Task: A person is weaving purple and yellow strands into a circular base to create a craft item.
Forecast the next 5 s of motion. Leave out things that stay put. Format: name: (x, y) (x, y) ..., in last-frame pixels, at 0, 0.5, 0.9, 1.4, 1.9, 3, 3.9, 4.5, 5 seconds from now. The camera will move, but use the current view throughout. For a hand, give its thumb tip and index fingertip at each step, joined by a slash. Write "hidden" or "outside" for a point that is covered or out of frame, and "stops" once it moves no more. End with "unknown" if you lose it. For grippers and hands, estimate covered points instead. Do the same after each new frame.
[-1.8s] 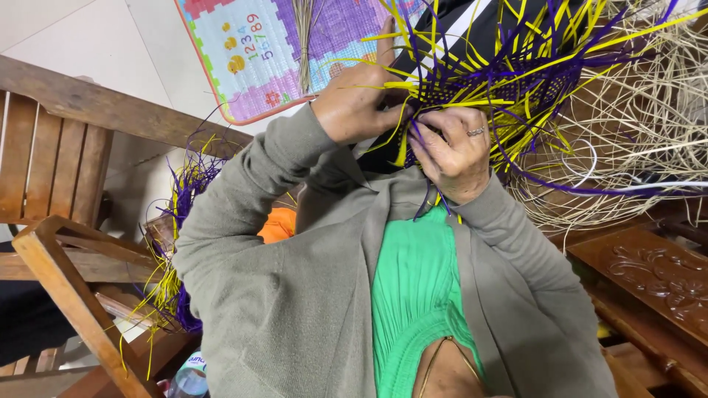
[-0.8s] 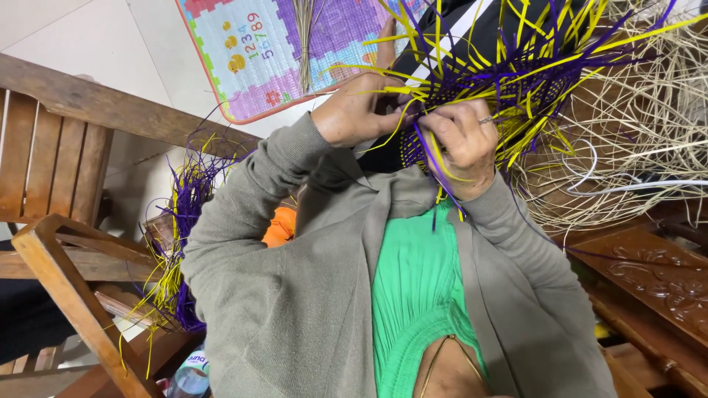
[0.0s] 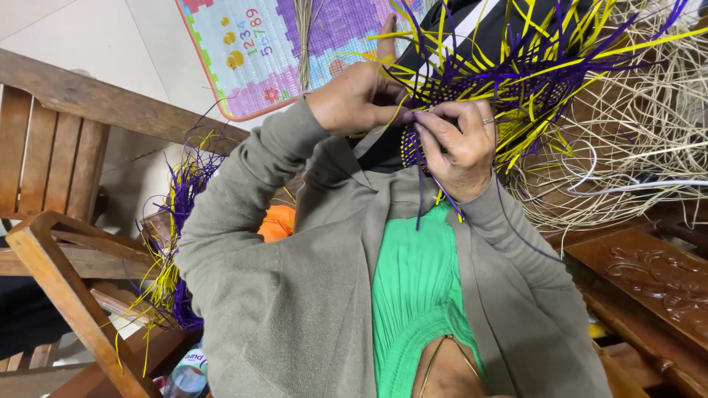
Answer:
left hand: (412, 117)/(395, 112) (411, 117)/(406, 114) (418, 127)/(410, 124) (413, 134)/(406, 141) (406, 125)/(402, 135) (409, 122)/(405, 118) (404, 118)/(403, 123) (401, 121)/(401, 113) (407, 123)/(406, 127)
right hand: (417, 119)/(418, 113) (405, 138)/(417, 125) (420, 153)/(422, 141) (415, 127)/(413, 121) (409, 124)/(410, 123) (416, 145)/(411, 130) (418, 140)/(411, 124) (439, 141)/(442, 104) (414, 138)/(420, 131)

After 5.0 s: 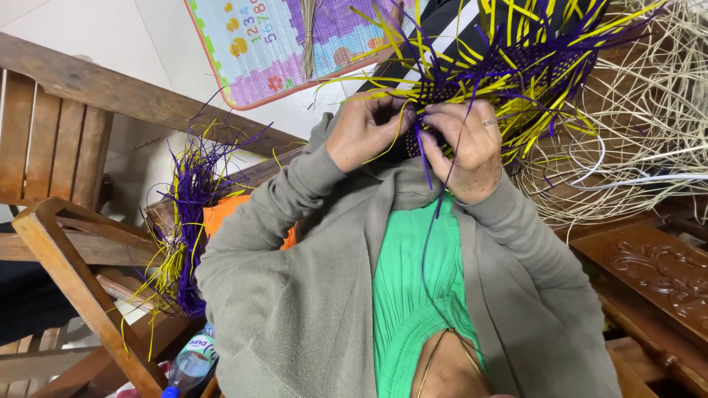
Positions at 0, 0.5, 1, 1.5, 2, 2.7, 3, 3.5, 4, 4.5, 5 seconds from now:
right hand: (420, 129)/(426, 121) (420, 112)/(425, 111) (449, 107)/(453, 110) (437, 119)/(435, 108) (427, 121)/(427, 105) (417, 113)/(416, 116) (423, 103)/(426, 101) (427, 107)/(432, 106) (422, 101)/(428, 104) (424, 120)/(425, 121) (429, 94)/(431, 94)

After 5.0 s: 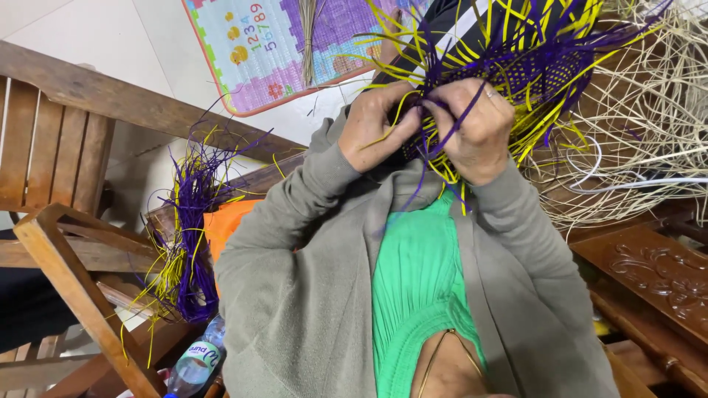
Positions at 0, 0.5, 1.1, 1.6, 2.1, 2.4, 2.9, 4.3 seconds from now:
left hand: (420, 111)/(419, 109) (419, 115)/(418, 119) (425, 114)/(417, 105) (421, 118)/(429, 103) (417, 113)/(397, 109) (403, 106)/(387, 104) (389, 104)/(384, 108) (408, 109)/(414, 112)
right hand: (429, 96)/(430, 96) (432, 99)/(428, 103) (450, 119)/(432, 116) (434, 113)/(433, 107) (414, 124)/(435, 107) (414, 121)/(422, 101) (411, 120)/(421, 99) (411, 100)/(416, 102)

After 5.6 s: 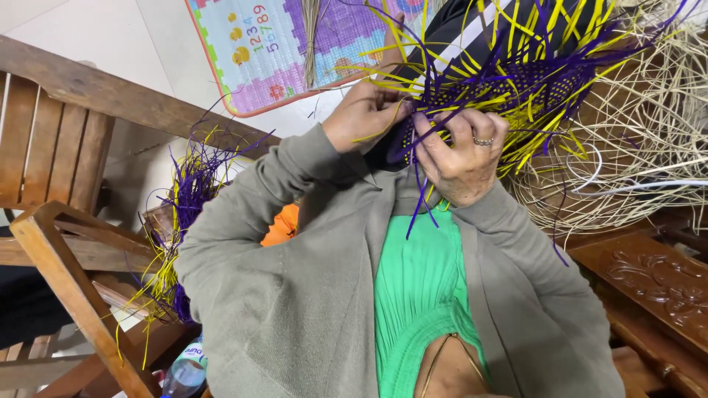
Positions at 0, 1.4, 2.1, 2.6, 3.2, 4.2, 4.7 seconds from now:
left hand: (423, 103)/(428, 104) (429, 111)/(431, 102) (428, 114)/(421, 112) (422, 114)/(415, 115) (418, 114)/(429, 105) (419, 117)/(407, 116) (419, 116)/(415, 117)
right hand: (413, 136)/(420, 117) (463, 144)/(490, 107) (421, 134)/(422, 119) (437, 112)/(437, 114) (485, 164)/(492, 163) (424, 101)/(431, 99) (434, 108)/(433, 101)

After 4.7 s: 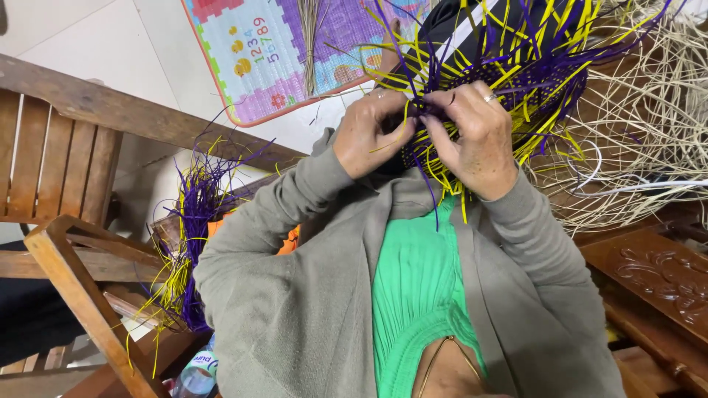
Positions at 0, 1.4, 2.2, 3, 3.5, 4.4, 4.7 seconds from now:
left hand: (414, 119)/(409, 120) (422, 115)/(414, 118) (426, 121)/(417, 123) (428, 118)/(428, 106) (433, 104)/(430, 106) (411, 116)/(412, 118) (410, 117)/(413, 116)
right hand: (427, 111)/(426, 104) (427, 108)/(433, 107) (435, 105)/(429, 110) (441, 112)/(433, 100) (427, 126)/(427, 123) (420, 121)/(419, 108) (423, 104)/(418, 102)

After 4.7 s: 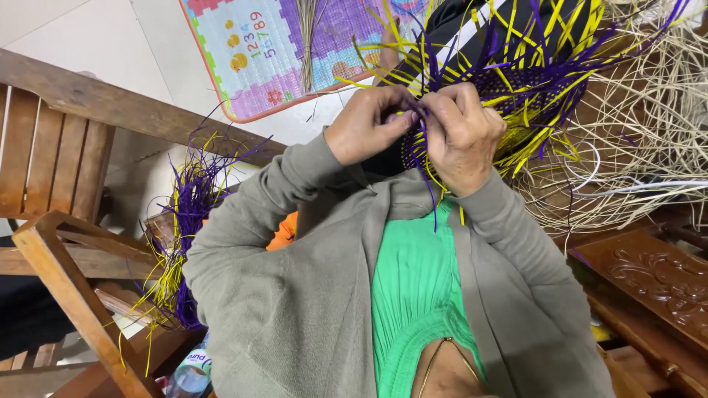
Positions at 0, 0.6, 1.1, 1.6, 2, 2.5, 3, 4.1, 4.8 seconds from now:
right hand: (426, 105)/(422, 103) (416, 139)/(414, 133) (417, 137)/(418, 118) (419, 138)/(420, 117) (437, 152)/(435, 129) (423, 128)/(426, 107) (420, 121)/(422, 119) (472, 140)/(479, 134) (430, 115)/(429, 118)

